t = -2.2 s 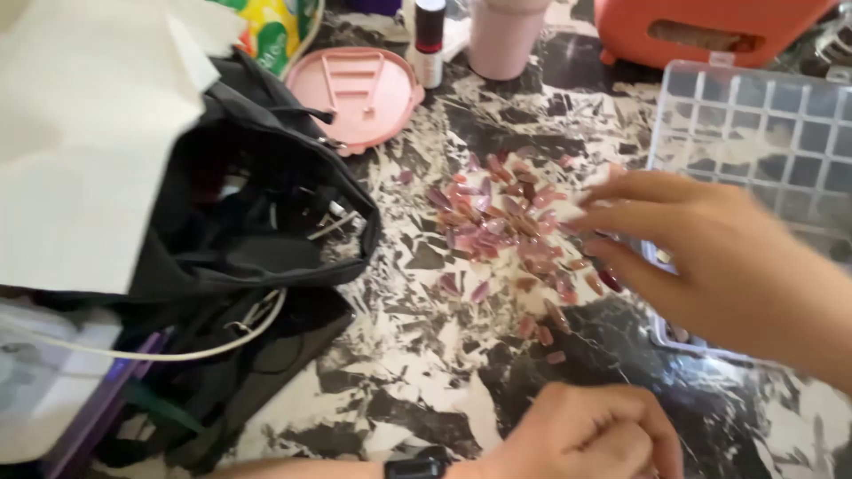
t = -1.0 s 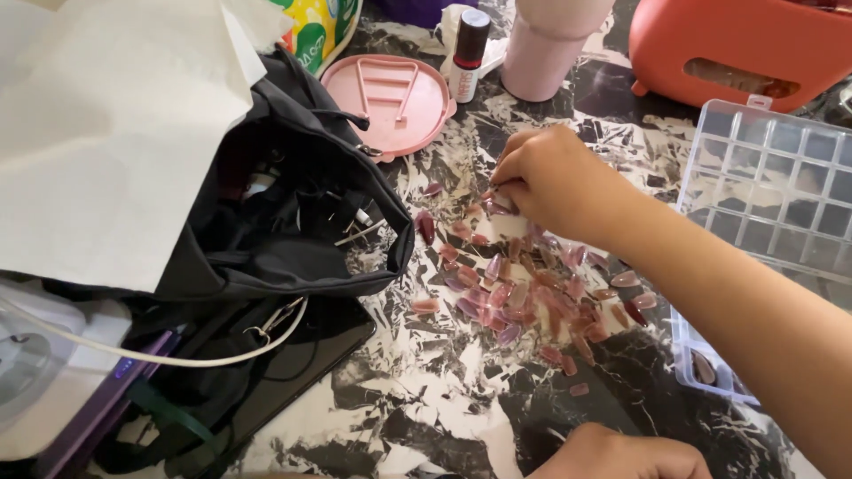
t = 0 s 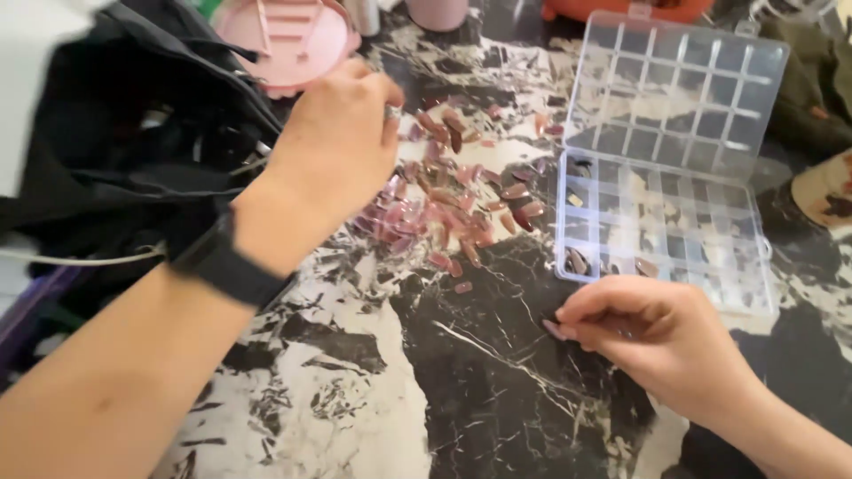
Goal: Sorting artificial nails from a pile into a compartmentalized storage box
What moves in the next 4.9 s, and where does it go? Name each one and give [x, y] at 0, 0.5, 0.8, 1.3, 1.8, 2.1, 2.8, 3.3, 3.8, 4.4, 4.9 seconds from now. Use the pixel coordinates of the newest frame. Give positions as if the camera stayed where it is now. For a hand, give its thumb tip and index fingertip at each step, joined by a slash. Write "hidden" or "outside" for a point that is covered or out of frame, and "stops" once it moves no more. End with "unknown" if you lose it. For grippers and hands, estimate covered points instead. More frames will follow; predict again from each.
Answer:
left hand: [393, 117]/[399, 99] [393, 135]/[394, 133] [405, 132]/[393, 139] [419, 133]/[412, 127] [415, 137]/[430, 117] [413, 120]/[439, 92] [543, 269]/[579, 266] [540, 221]/[520, 202] [533, 219]/[510, 215] [531, 236]/[536, 217] [509, 163]/[521, 143]
right hand: [574, 334]/[558, 326] [578, 320]/[565, 317] [570, 318]/[564, 319] [568, 325]/[560, 320] [572, 326]/[562, 324] [574, 328]/[561, 323] [620, 304]/[615, 295] [612, 303]/[605, 294] [606, 310]/[599, 301] [602, 310]/[596, 304] [550, 357]/[537, 297]

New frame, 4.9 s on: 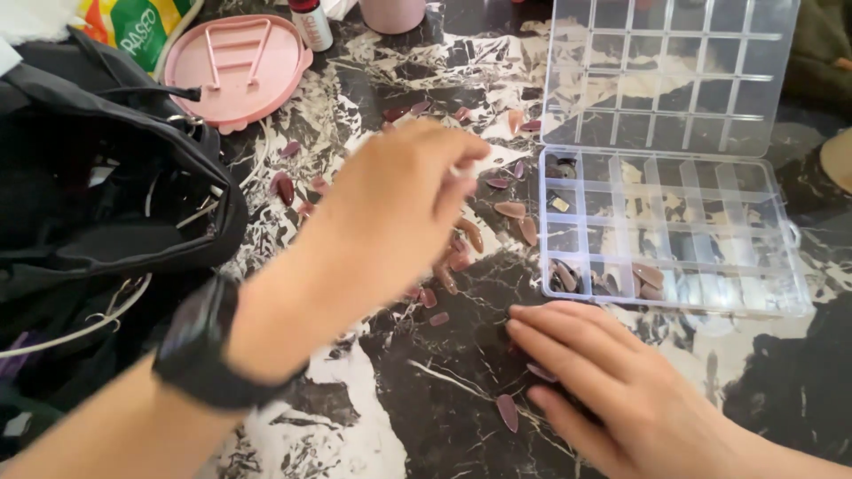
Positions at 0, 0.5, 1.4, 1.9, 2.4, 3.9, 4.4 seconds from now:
left hand: [464, 184]/[479, 156] [481, 174]/[466, 201] [446, 188]/[464, 189] [466, 203]/[456, 213] [570, 403]/[559, 395] [403, 147]/[396, 185] [411, 189]/[404, 203]
right hand: [534, 398]/[512, 331] [559, 425]/[526, 380] [626, 334]/[590, 316] [611, 338]/[580, 324] [611, 338]/[587, 321] [598, 329]/[577, 327] [595, 329]/[575, 326]

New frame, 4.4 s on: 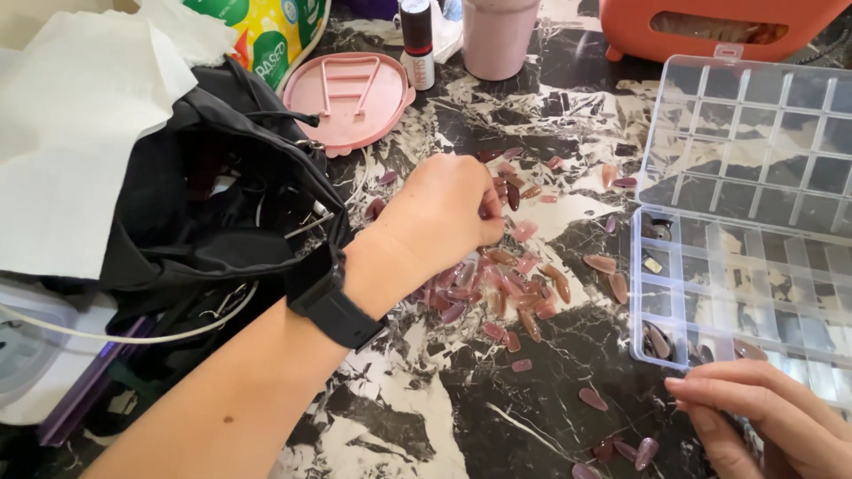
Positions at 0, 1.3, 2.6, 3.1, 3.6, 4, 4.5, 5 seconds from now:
mauve artificial nail: [592, 398] [592, 398] [592, 398] [592, 398] [592, 398] [592, 398] [592, 416] [592, 433]
left hand: [500, 227]/[493, 240] [511, 221]/[482, 235] [595, 445]/[605, 460] [581, 417]/[586, 435] [612, 234]/[602, 229] [614, 213]/[609, 247] [625, 453]/[641, 465] [584, 478]/[589, 470]
right hand: [689, 396]/[666, 390] [687, 397]/[665, 391] [698, 408]/[671, 395] [681, 427]/[641, 389] [684, 440]/[622, 423] [693, 445]/[643, 430] [698, 425]/[651, 415] outside/[631, 459]

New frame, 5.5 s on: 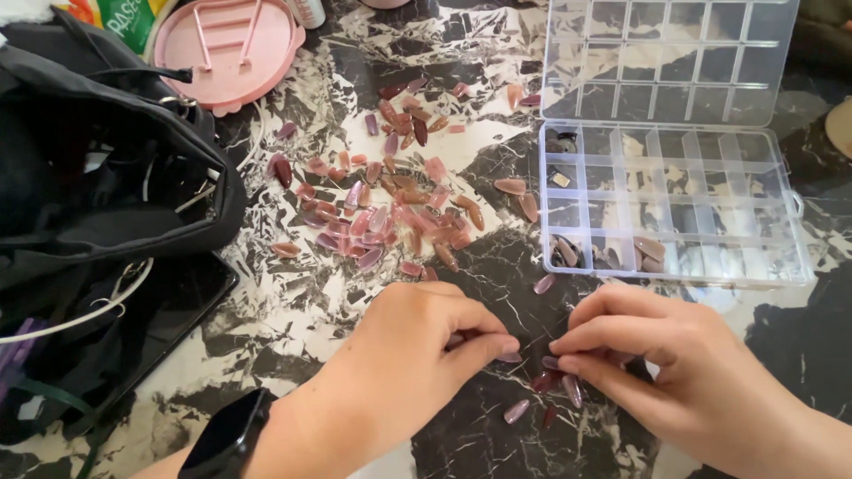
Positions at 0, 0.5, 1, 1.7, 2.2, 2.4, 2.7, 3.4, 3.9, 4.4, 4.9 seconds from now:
left hand: [515, 344]/[512, 350] [534, 297]/[516, 294] [532, 326]/[537, 341] [517, 373]/[522, 347] [513, 363]/[532, 351] [495, 381]/[490, 379] [509, 355]/[510, 345] [517, 333]/[521, 334] [493, 266]/[506, 253] [408, 176]/[456, 227] [361, 167]/[394, 240]
right hand: [571, 364]/[551, 363] [568, 372]/[560, 352] [565, 396]/[545, 375] [576, 368]/[562, 366] [573, 379]/[564, 363] [556, 386]/[549, 361] [572, 351]/[556, 354] [580, 339]/[552, 332] [570, 339]/[553, 335] [566, 334]/[534, 338] [618, 405]/[602, 390]

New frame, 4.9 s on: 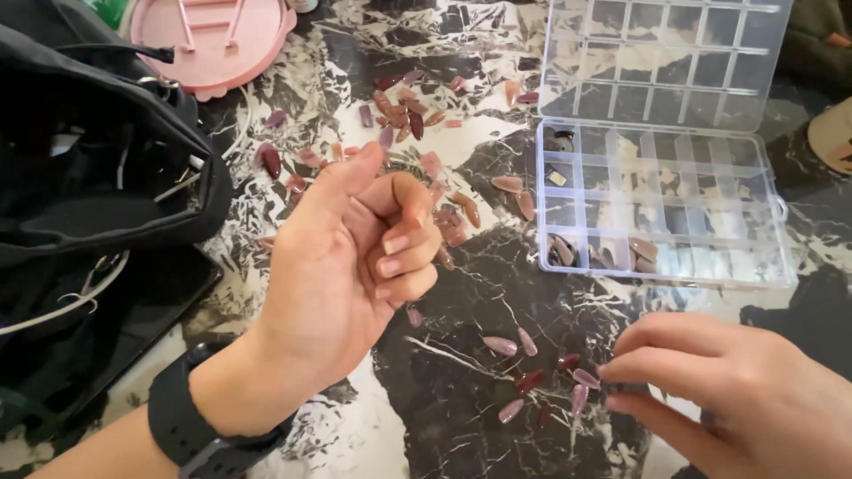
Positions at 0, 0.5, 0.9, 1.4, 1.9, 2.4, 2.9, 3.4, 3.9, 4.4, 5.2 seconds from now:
left hand: [374, 152]/[407, 231] [347, 137]/[384, 206] [330, 211]/[338, 211] [343, 218]/[348, 208] [366, 227]/[373, 194] [181, 166]/[295, 136] [108, 171]/[277, 125] [89, 178]/[264, 125] [97, 181]/[255, 125] [96, 177]/[254, 125] [123, 178]/[274, 124]
right hand: [620, 402]/[604, 386] [611, 388]/[595, 360] [585, 365]/[583, 371] [589, 364]/[611, 377] [620, 333]/[627, 350] [450, 254]/[377, 226] [434, 253]/[380, 233] [398, 258]/[350, 235] [340, 290]/[278, 251] [340, 281]/[290, 252] [448, 34]/[423, 41]

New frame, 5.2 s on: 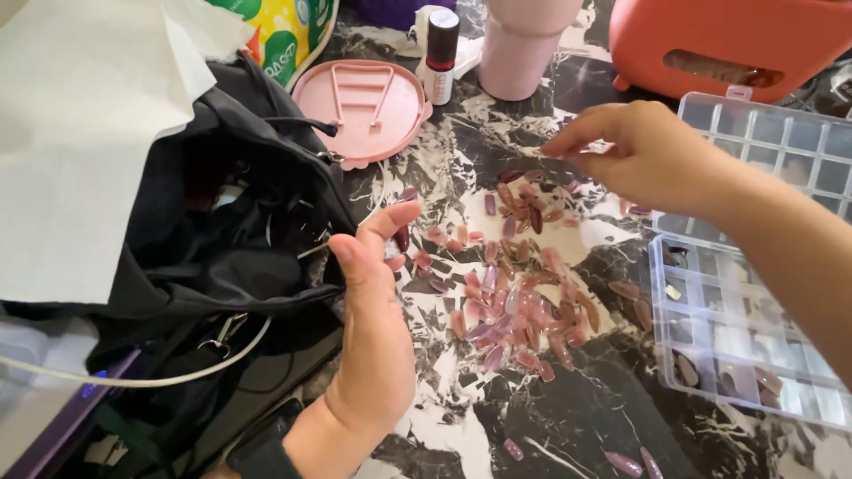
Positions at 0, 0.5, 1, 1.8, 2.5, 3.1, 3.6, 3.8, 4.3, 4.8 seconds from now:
burgundy artificial nail: [535, 220] [535, 220] [535, 220] [535, 220] [525, 230] [517, 239] [412, 261] [401, 259] [417, 256] [436, 260]
burgundy artificial nail: hidden hidden hidden hidden hidden hidden hidden hidden [429, 277] [446, 288]
left hand: [333, 254]/[423, 212] [341, 247]/[426, 208] [336, 245]/[426, 212] [347, 241]/[430, 214] [347, 249]/[427, 216] [353, 245]/[432, 215] [337, 228]/[435, 209] [337, 221]/[427, 205] [350, 221]/[444, 210] [398, 258]/[466, 217]
right hand: [574, 156]/[543, 156] [567, 187]/[534, 192] [512, 204]/[509, 207] [601, 239]/[573, 244] [547, 232]/[540, 238] [520, 252]/[524, 238] [482, 188]/[479, 192] [502, 201]/[488, 219] [530, 105]/[517, 100] [523, 145]/[504, 148]

